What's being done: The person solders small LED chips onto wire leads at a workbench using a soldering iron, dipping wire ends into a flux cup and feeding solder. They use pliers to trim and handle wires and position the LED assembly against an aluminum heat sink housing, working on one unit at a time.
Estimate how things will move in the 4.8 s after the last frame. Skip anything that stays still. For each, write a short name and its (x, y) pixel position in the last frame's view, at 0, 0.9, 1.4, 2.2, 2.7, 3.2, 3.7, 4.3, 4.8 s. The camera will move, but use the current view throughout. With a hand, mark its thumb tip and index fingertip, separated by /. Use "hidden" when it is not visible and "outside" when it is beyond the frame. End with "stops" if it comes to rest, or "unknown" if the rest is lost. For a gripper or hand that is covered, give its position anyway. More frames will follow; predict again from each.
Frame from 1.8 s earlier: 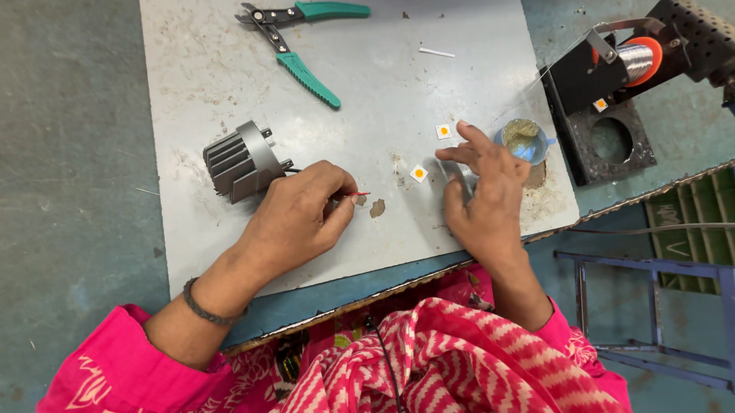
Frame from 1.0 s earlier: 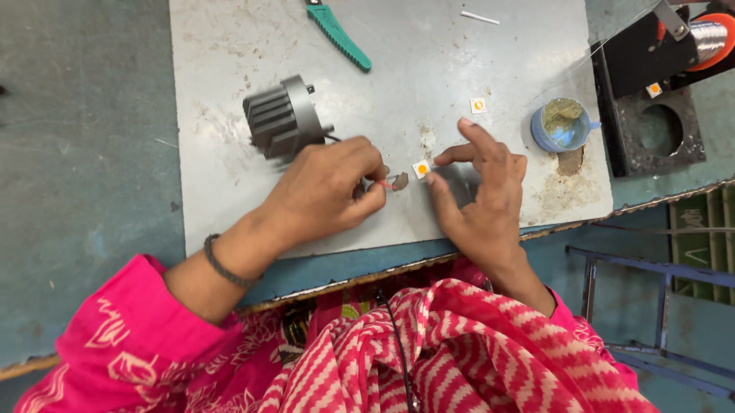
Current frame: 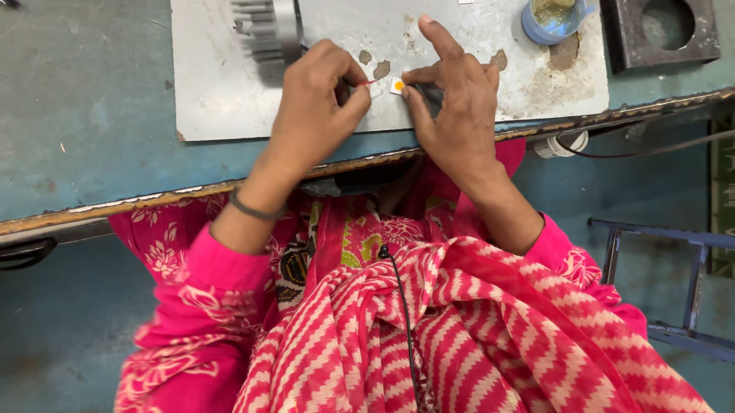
finned aluminum heat sink housing with wire leads: (271, 28) (278, 37) (275, 38) (264, 41) (262, 48) (268, 44) (277, 42) (277, 39) (284, 29)
blue-handled soldering iron: hidden hidden hidden hidden (645, 132) (633, 123) (618, 91) (607, 89) (627, 94)
left hand: (361, 85)/(354, 85) (367, 104)/(364, 98) (369, 104)/(366, 96) (357, 104)/(353, 103) (353, 104)/(346, 103) (354, 103)/(348, 103) (361, 99)/(354, 98) (366, 98)/(357, 97) (371, 94)/(365, 91)
right hand: (406, 90)/(430, 26) (611, 119)/(660, 94) outside outside (688, 120)/(659, 126) (670, 111)/(642, 113) (644, 76)/(629, 85) (628, 73)/(618, 81) (674, 78)/(642, 81)

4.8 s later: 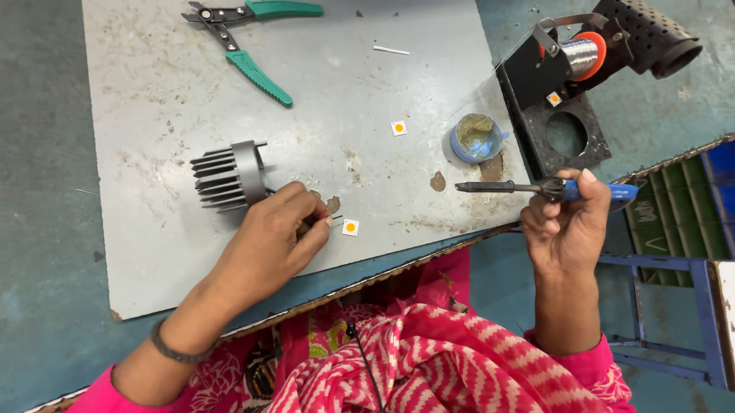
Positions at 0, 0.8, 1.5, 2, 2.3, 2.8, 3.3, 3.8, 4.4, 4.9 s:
finned aluminum heat sink housing with wire leads: (231, 176) (250, 165) (252, 166) (252, 165) (253, 166) (254, 163) (257, 157) (258, 162) stops
blue-handled soldering iron: (556, 189) (539, 183) (536, 184) (530, 192) (538, 184) (541, 174) (522, 193) (505, 209) (488, 213) (483, 214)
left hand: (329, 223)/(321, 218) (333, 231)/(332, 224) (336, 230)/(332, 224) (336, 232)/(335, 221) (337, 230)/(335, 222) (339, 222)/(336, 217) (339, 222)/(337, 214) (342, 229)/(333, 216) stops
right hand: (589, 176)/(565, 180) (568, 174)/(548, 176) (564, 174)/(548, 176) (548, 182)/(542, 183) (572, 173)/(552, 179) (572, 158)/(548, 165) (554, 180)/(540, 192) (531, 197)/(523, 204) (510, 202)/(505, 207) (505, 205)/(501, 208)

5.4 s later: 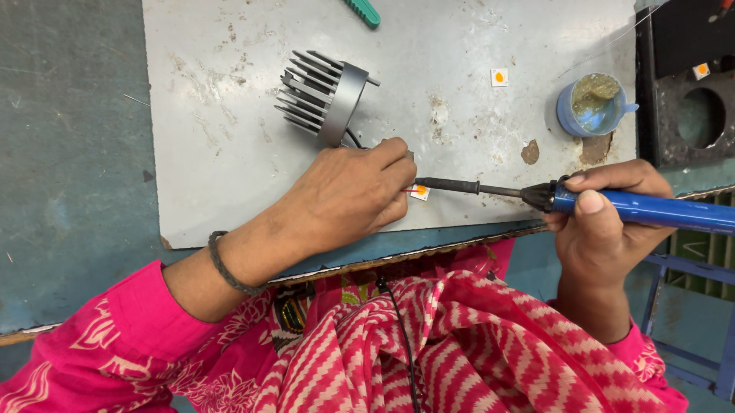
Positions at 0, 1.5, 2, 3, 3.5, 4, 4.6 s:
blue-handled soldering iron: (562, 198) (557, 204) (575, 196) (556, 204) (571, 205) (560, 208) (550, 209)
right hand: (592, 189)/(585, 191) (576, 197)/(579, 194) (605, 193)/(600, 188) (575, 200)/(569, 196) (596, 207)/(594, 196) (580, 207)/(574, 201) (563, 208)/(558, 200)

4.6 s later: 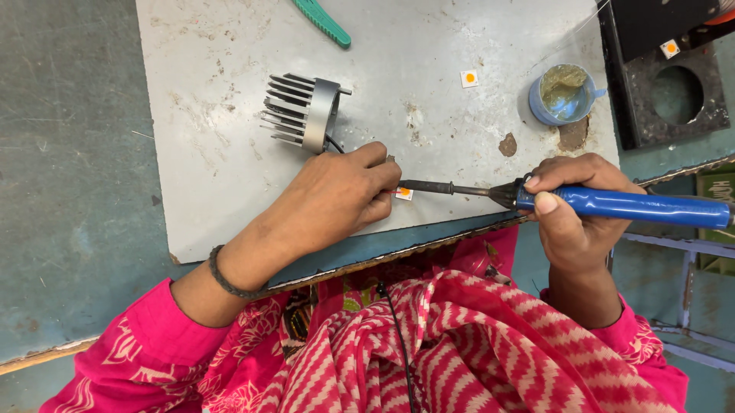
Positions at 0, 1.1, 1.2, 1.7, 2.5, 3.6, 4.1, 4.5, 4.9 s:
finned aluminum heat sink housing with wire leads: (303, 112) (305, 112) (306, 112) (311, 101) (314, 92) (326, 101) (323, 104) (331, 107) (327, 109)
blue-handled soldering iron: (535, 197) (536, 157) (509, 150) (445, 150) (472, 148) (441, 147) (456, 151) stops
left hand: (385, 195)/(384, 184) (386, 195)/(385, 182) (387, 197)/(384, 183) (394, 197)/(389, 182) (396, 184)/(400, 171) (400, 193)/(399, 182) (396, 192)/(399, 184) (395, 201)/(397, 190) (402, 202)/(402, 192)
right hand: (545, 195)/(542, 188) (556, 194)/(545, 153) (503, 181)/(509, 155) (413, 206)/(436, 170) (418, 198)/(459, 168) (412, 192)/(429, 165) (418, 201)/(446, 168) (410, 197)/(444, 159) (409, 198)/(450, 163)

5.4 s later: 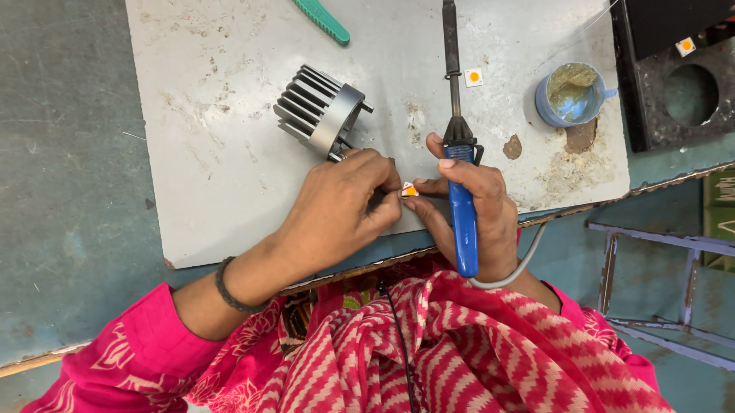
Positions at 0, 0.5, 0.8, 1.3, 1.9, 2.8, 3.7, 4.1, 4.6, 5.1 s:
finned aluminum heat sink housing with wire leads: (322, 110) (330, 91) (323, 97) (322, 101) (323, 101) (331, 105) (334, 103) (337, 101) (340, 99) (344, 96)
white square LED chip with yellow center: (410, 190) (397, 198) (396, 197) (401, 194) stops
blue-handled soldering iron: (459, 149) (457, 152) (445, 157) (444, 158) (442, 157) (447, 157) stops
right hand: (408, 199)/(447, 164) (407, 205)/(445, 169) (401, 206)/(433, 175) (401, 204)/(431, 176) (401, 204)/(431, 176) (404, 204)/(434, 175) stops

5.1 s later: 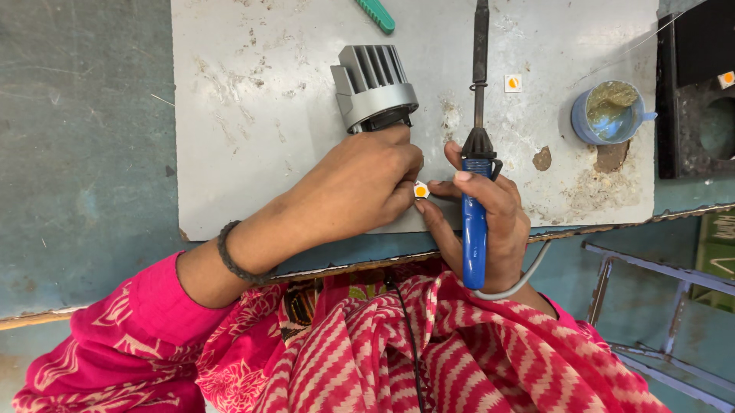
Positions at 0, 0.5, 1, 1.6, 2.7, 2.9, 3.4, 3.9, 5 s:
blue-handled soldering iron: (477, 159) (485, 160) (640, 216) (563, 201) (577, 202) (577, 199) (559, 201) (553, 212) (528, 158)
right hand: (423, 203)/(462, 175) (427, 210)/(470, 187) (693, 226)/(678, 203) (588, 188)/(577, 192) (613, 185)/(614, 183) (609, 188)/(608, 190) (582, 190)/(572, 185) (574, 205)/(570, 195) (479, 196)/(521, 167)

